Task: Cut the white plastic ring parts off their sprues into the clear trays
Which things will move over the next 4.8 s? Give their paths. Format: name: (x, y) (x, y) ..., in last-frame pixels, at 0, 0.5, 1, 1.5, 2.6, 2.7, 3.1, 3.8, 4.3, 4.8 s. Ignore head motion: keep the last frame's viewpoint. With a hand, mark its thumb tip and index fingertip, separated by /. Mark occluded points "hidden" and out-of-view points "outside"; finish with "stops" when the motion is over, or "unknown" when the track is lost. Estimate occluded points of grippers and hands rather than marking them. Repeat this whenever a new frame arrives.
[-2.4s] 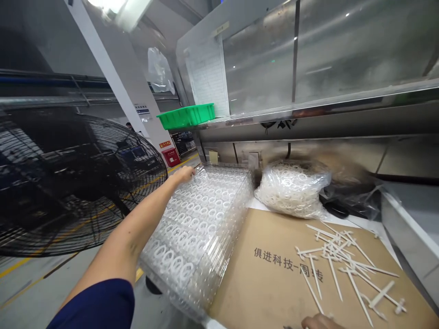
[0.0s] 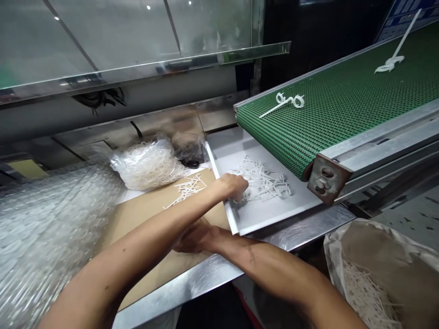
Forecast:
small cutting pliers with cream handles: hidden hidden (162, 224) (168, 221) (171, 231) (172, 228) (164, 227) (172, 222) stops
white plastic sprue with rings: hidden (239, 187) (125, 227) (153, 242) (128, 240) (129, 239) (131, 239) stops
left hand: (239, 199)/(241, 194) (239, 184)/(234, 190) (124, 238)/(124, 238) (143, 254)/(141, 243) (121, 256)/(119, 250) (121, 256)/(120, 250) (121, 256)/(121, 250) (122, 256)/(122, 249) stops
right hand: (169, 233)/(184, 239) (160, 241)/(170, 227) (162, 234)/(169, 217) (169, 228)/(169, 219) (169, 238)/(165, 229) (170, 234)/(166, 227) (162, 234)/(158, 228) (168, 220)/(174, 229) (174, 221)/(184, 237) (172, 224)/(184, 239)

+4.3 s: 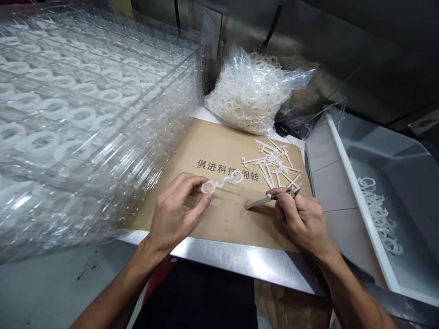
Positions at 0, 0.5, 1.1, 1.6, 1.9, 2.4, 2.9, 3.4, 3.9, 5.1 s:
small cutting pliers with cream handles: (276, 196) (275, 198) (268, 196) (270, 196) (267, 196) (243, 238) (240, 205) (251, 210) (244, 213) (246, 212)
white plastic sprue with rings: (222, 183) (223, 182) (219, 179) (219, 181) (218, 181) (216, 178) (218, 177) (231, 185) (234, 189) (240, 192)
left hand: (209, 193)/(210, 184) (209, 193)/(210, 185) (205, 190)/(204, 181) (207, 190)/(206, 182) (205, 190)/(205, 182) (202, 188)/(202, 181) (204, 188)/(203, 182) (215, 198)/(213, 191) (220, 204)/(215, 193) (223, 207)/(222, 195)
right hand: (281, 195)/(281, 220) (279, 199)/(281, 223) (276, 196)/(261, 192) (271, 193)/(263, 200) (267, 194)/(258, 198) (247, 240)/(233, 213) (250, 218)/(244, 196) (260, 218)/(243, 215) (253, 224)/(237, 207) (252, 219)/(238, 215)

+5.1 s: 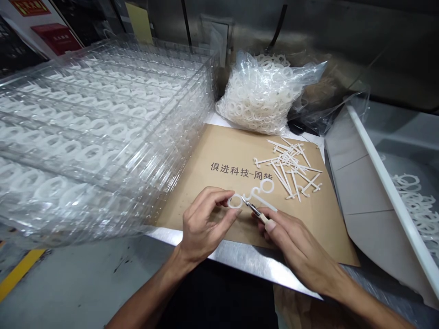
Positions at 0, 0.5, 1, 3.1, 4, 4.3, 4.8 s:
small cutting pliers with cream handles: (259, 213) (256, 212) (247, 219) (250, 228) (241, 235) (242, 234) (259, 203)
white plastic sprue with rings: (252, 193) (254, 194) hidden hidden (293, 159) (257, 176) (252, 171)
white plastic ring: hidden hidden (230, 195) (138, 28) hidden hidden hidden
left hand: (236, 208)/(234, 196) (236, 208)/(236, 197) (231, 200)/(232, 192) (137, 31)/(142, 41) (270, 164)/(271, 165) (235, 175)/(240, 178) (239, 179)/(240, 177)
right hand: (266, 220)/(252, 215) (264, 220)/(264, 235) (262, 230)/(253, 227) (265, 234)/(250, 223) (254, 245)/(252, 232) (257, 245)/(253, 233) (270, 213)/(257, 205)

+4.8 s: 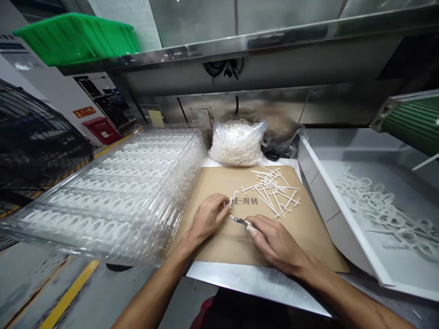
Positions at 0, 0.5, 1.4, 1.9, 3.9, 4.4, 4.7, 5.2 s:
small cutting pliers with cream handles: (244, 223) (248, 217) (250, 217) (249, 216) hidden hidden hidden (236, 245)
white plastic sprue with rings: (233, 198) (238, 201) (242, 203) (242, 203) (274, 211) stops
white plastic ring: hidden hidden hidden hidden (103, 151) (139, 135) (138, 132) hidden
left hand: (229, 206)/(230, 205) (231, 211)/(232, 201) (233, 213)/(235, 203) (233, 213)/(236, 204) (100, 151)/(107, 141) (146, 138)/(146, 135) (146, 136)/(145, 133) (224, 154)/(229, 152)
right hand: (252, 229)/(244, 225) (255, 221)/(248, 222) (255, 222)/(250, 227) (255, 221)/(253, 231) unknown

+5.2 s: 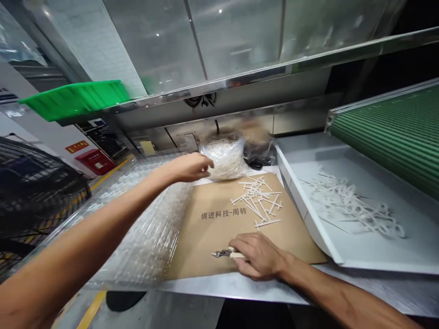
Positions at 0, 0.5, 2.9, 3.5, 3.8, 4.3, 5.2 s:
small cutting pliers with cream handles: (228, 254) (222, 262) hidden (229, 242) (230, 243) (229, 240) (231, 236)
white plastic sprue with rings: hidden hidden (325, 199) (223, 223) (222, 228) (217, 223) (227, 223)
left hand: (207, 173)/(213, 171) (272, 230)/(284, 204) (331, 189)/(345, 183) (217, 227)/(215, 220) (212, 239)/(213, 229) (206, 234)/(208, 228) (215, 237)/(212, 228)
right hand: (237, 258)/(231, 251) (232, 271)/(235, 257) (239, 242)/(244, 241) (238, 248)/(231, 236) (238, 248)/(229, 236) (235, 245)/(226, 240) (235, 240)/(231, 245)

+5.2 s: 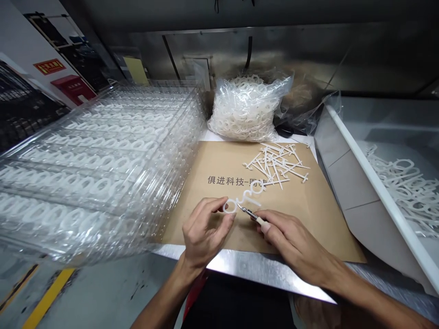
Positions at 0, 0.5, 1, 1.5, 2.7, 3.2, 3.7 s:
small cutting pliers with cream handles: (254, 216) (254, 216) (253, 216) (252, 216) (258, 202) (258, 205) (258, 207)
white plastic sprue with rings: (246, 196) (247, 199) (248, 198) (262, 200) (225, 223) stops
white plastic ring: hidden hidden hidden (233, 209) (118, 316) (104, 81) hidden
left hand: (230, 213)/(229, 202) (232, 214)/(231, 203) (232, 214)/(231, 204) (232, 215)/(233, 205) (115, 307)/(128, 285) (108, 90)/(114, 87) (114, 86)/(116, 88)
right hand: (261, 223)/(251, 226) (260, 220)/(258, 234) (260, 221)/(260, 238) (259, 221)/(263, 238) (264, 212)/(259, 202) unknown

